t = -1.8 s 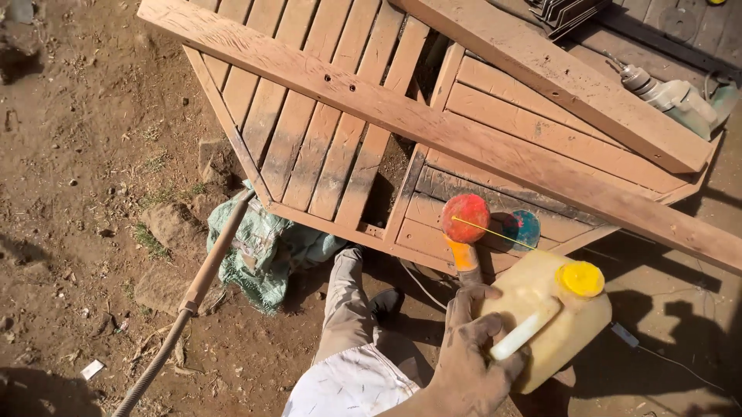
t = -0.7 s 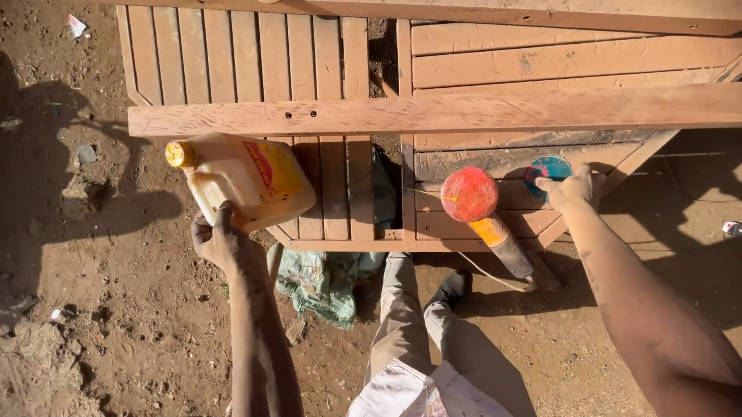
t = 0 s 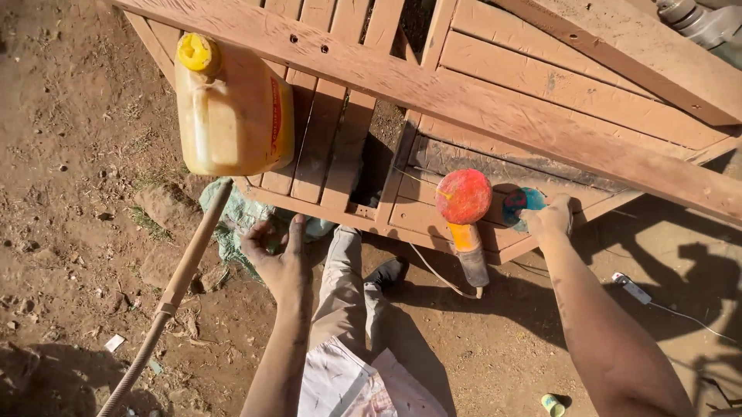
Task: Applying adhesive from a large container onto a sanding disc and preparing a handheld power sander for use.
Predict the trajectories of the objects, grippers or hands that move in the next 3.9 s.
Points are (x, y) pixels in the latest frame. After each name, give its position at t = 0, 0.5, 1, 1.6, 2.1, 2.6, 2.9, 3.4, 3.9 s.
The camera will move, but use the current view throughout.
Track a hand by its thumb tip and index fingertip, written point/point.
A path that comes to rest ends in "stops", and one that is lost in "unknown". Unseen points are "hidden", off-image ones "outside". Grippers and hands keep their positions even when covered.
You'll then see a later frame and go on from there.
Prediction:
teal sanding disc: (523, 208) (513, 213) (512, 219) (427, 136) (414, 167) (411, 169) (412, 172) (422, 156) (471, 194)
left hand: (302, 212)/(270, 222) (395, 246)/(385, 251) (396, 253)/(388, 259) (429, 252)/(421, 258) (426, 248)/(423, 253) (420, 252)/(416, 257) (419, 252)/(416, 256) (418, 254)/(407, 261) (435, 259)/(419, 264)
right hand: (519, 211)/(543, 208) (513, 219)/(540, 210) (510, 221)/(528, 227) (429, 136)/(416, 135) (416, 150)/(419, 159) (414, 160)/(411, 167) (415, 164)/(415, 171) (420, 146)/(417, 158) (486, 186)/(458, 198)

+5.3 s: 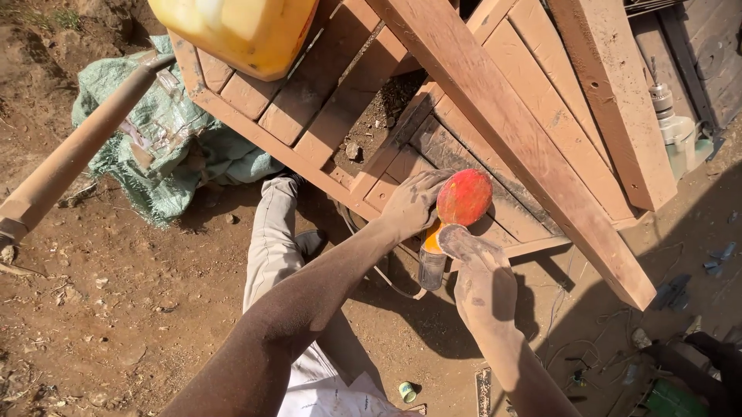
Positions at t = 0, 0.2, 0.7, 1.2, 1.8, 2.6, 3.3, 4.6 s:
teal sanding disc: (454, 241) (463, 198) (458, 207) (470, 199) (469, 188) (482, 221) (477, 213) (496, 205)
right hand: (464, 258)/(454, 242) (461, 236)/(450, 216) (458, 244)/(453, 229) (467, 225)/(456, 204) (469, 211)/(455, 195) (484, 232)/(473, 219) (482, 227)/(468, 220) (492, 219)/(489, 215)

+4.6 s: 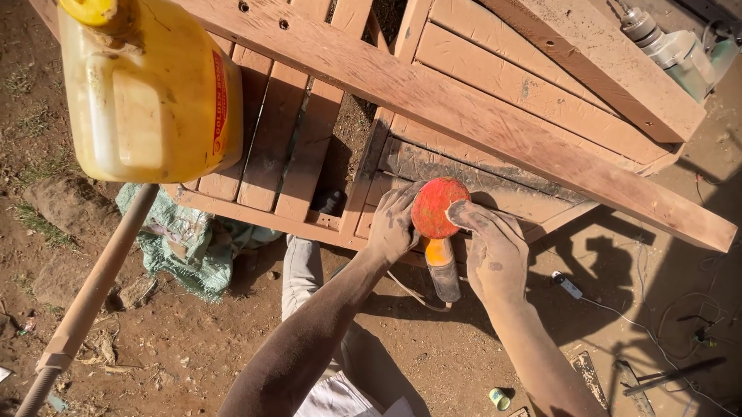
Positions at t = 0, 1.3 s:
teal sanding disc: (463, 214) (437, 187)
right hand: (463, 229)/(461, 225) (441, 214)/(433, 199)

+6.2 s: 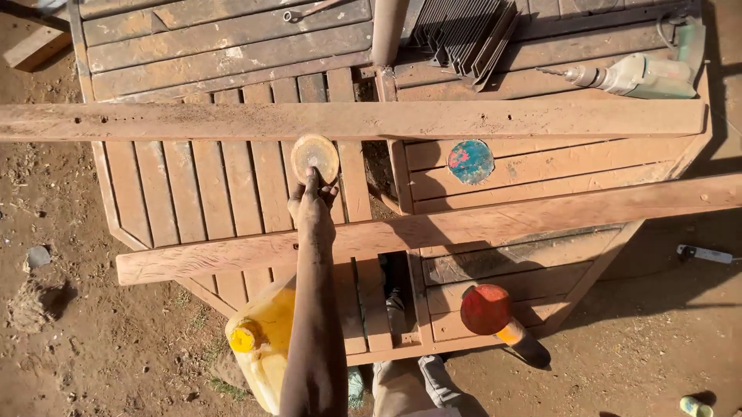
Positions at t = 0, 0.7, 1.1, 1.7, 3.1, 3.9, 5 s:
yellow adhesive jug: (262, 343) (262, 343) (262, 343) (408, 401) (670, 336) (693, 371) (322, 354)
round tan and black backing pad: (314, 160) (545, 280) (532, 273) (531, 278) (531, 278) (531, 278) (539, 277)
left hand: (312, 169)/(321, 174) (455, 361)/(447, 344) (287, 365)/(251, 380) outside (612, 353)/(621, 346) outside/(605, 376) (342, 397)/(285, 384)
right hand: (588, 400)/(591, 395) (558, 294)/(569, 289) (550, 283)/(568, 284) (607, 403)/(543, 351) (720, 361)/(724, 333) outside (545, 280)/(557, 263)

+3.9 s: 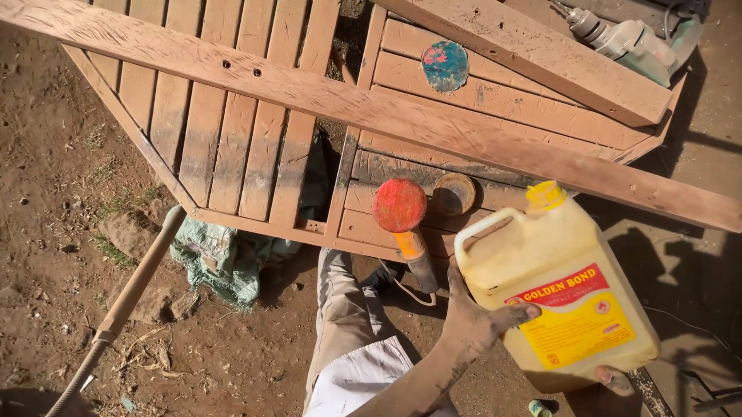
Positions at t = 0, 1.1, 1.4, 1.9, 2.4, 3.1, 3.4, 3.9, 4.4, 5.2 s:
yellow adhesive jug: (556, 292) (201, 140) (200, 171) (208, 179) (208, 179) (208, 179) (208, 179) (208, 179) (208, 179) (318, 281)
round tan and black backing pad: (453, 195) (461, 189) (507, 180) (629, 245) outside outside outside outside (484, 215) (475, 207)
left hand: (528, 303)/(481, 258) (203, 176)/(137, 134) (221, 218)/(147, 194) (645, 387)/(630, 276) outside outside outside outside/(735, 357) (234, 160)/(144, 140) (266, 278)/(251, 289)
right hand: (601, 369)/(612, 329) (465, 191)/(482, 184) (517, 196)/(534, 191) (624, 288)/(647, 292) outside outside outside outside (504, 223)/(484, 219) (501, 295)/(480, 274)

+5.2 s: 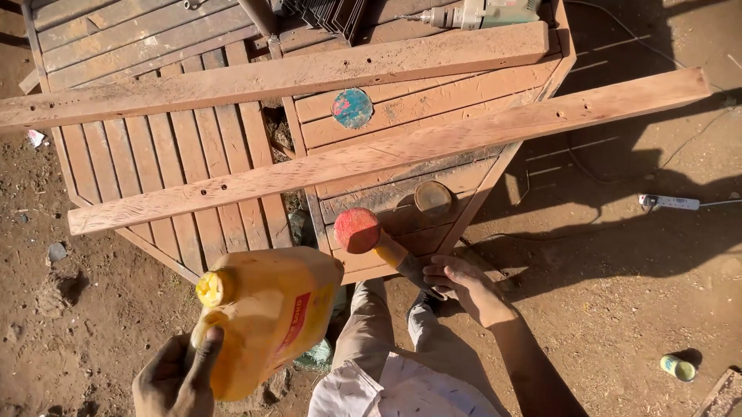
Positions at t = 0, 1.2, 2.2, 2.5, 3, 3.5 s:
yellow adhesive jug: (267, 315) (496, 226) (493, 224) (492, 223) (483, 224) (493, 240)
left hand: (219, 325)/(221, 337) (445, 241)/(461, 243) (445, 239)/(452, 249) (442, 241)/(452, 248) (446, 239)/(458, 235) (441, 249)/(461, 258)
right hand: (451, 266)/(435, 256) (528, 230)/(528, 207) (498, 220)/(517, 185) (494, 213)/(518, 181) (492, 217)/(520, 191) (531, 245)/(532, 215)

